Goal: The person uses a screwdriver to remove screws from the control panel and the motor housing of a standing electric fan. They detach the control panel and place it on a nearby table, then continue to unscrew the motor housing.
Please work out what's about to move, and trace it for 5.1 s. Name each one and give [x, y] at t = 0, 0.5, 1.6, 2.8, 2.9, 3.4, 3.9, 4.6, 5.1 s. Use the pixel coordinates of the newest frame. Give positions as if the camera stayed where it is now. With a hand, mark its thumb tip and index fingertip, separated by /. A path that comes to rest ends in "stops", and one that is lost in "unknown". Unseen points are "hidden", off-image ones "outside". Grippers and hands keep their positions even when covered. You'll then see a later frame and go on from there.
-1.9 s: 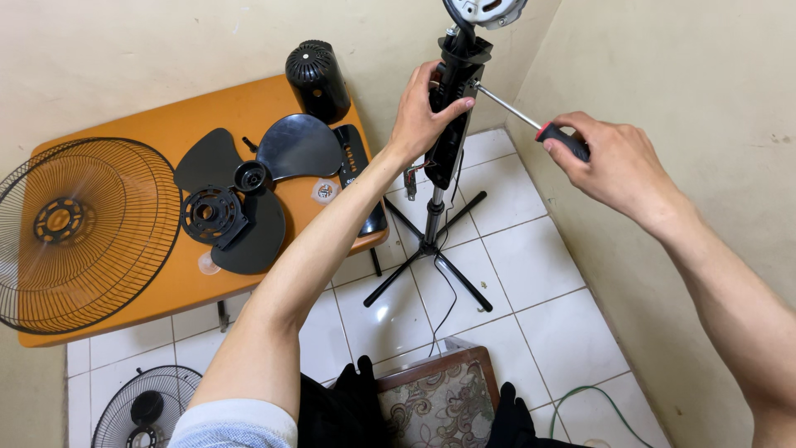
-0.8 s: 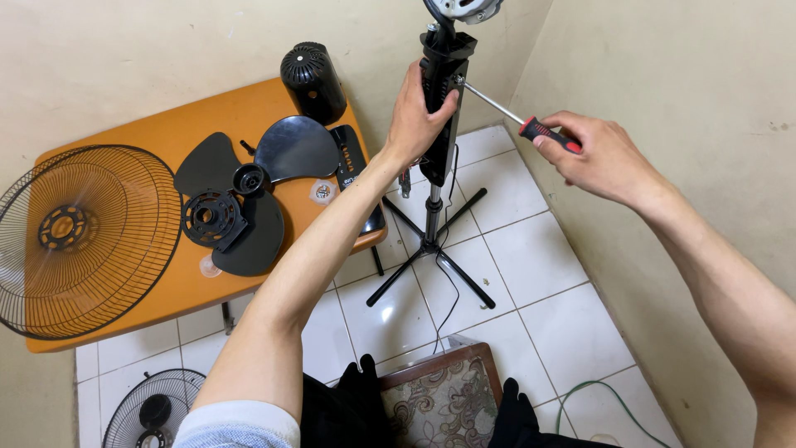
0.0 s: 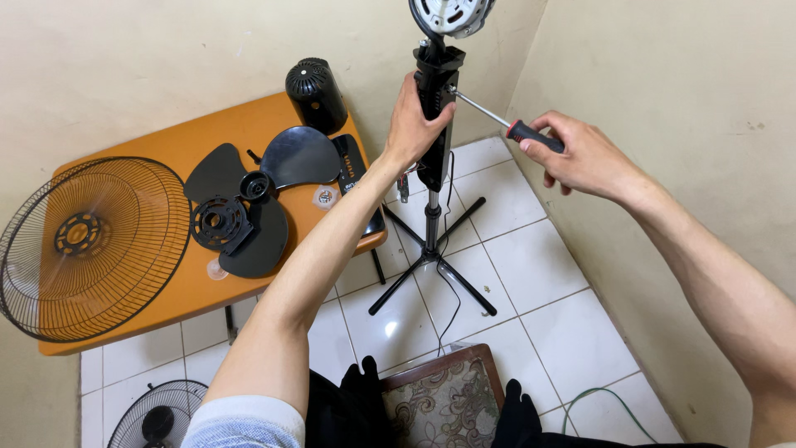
right hand: [525, 146]/[528, 143] [522, 148]/[518, 148] [528, 151]/[533, 137] [523, 154]/[520, 157] [525, 156]/[540, 140] [523, 152]/[529, 144] [526, 156]/[534, 144] [520, 161]/[525, 156] [517, 161]/[524, 153]

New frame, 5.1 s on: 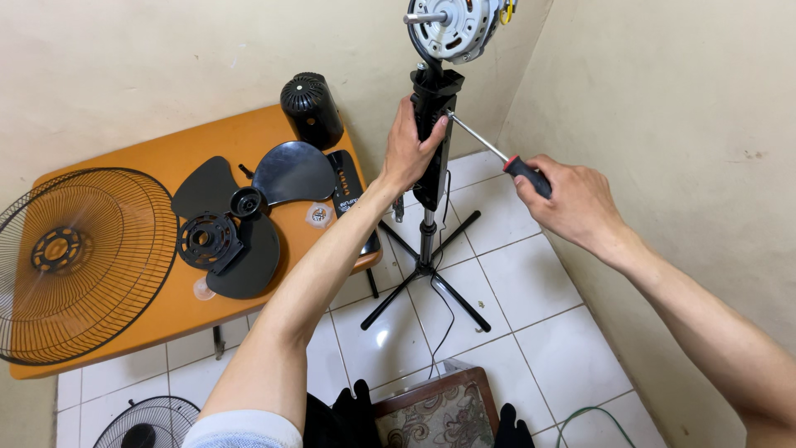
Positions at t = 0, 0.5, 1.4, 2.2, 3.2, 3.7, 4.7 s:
right hand: [518, 182]/[524, 174] [518, 182]/[527, 163] [514, 186]/[522, 163] [529, 168]/[516, 167] [528, 166]/[520, 165] [519, 179]/[526, 152] [521, 183]/[524, 154]

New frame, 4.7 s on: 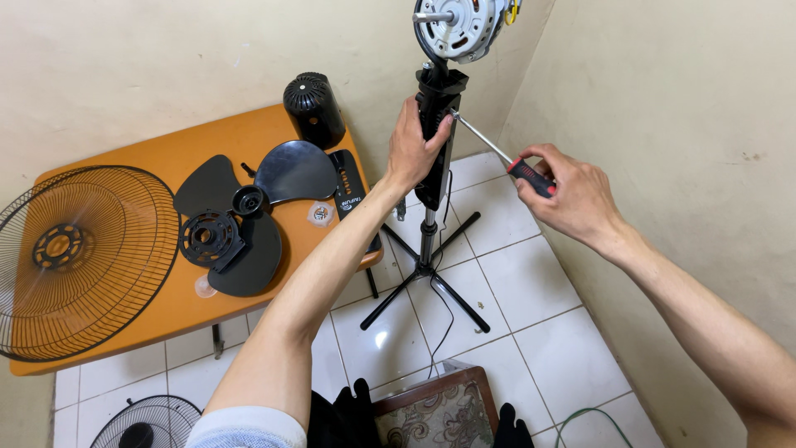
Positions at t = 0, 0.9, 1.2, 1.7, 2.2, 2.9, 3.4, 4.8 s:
right hand: [522, 184]/[526, 155] [517, 186]/[524, 156] [526, 172]/[512, 160] [519, 181]/[522, 155] [530, 168]/[515, 167] [536, 173]/[518, 167] [522, 187]/[520, 160] [509, 192]/[514, 166]

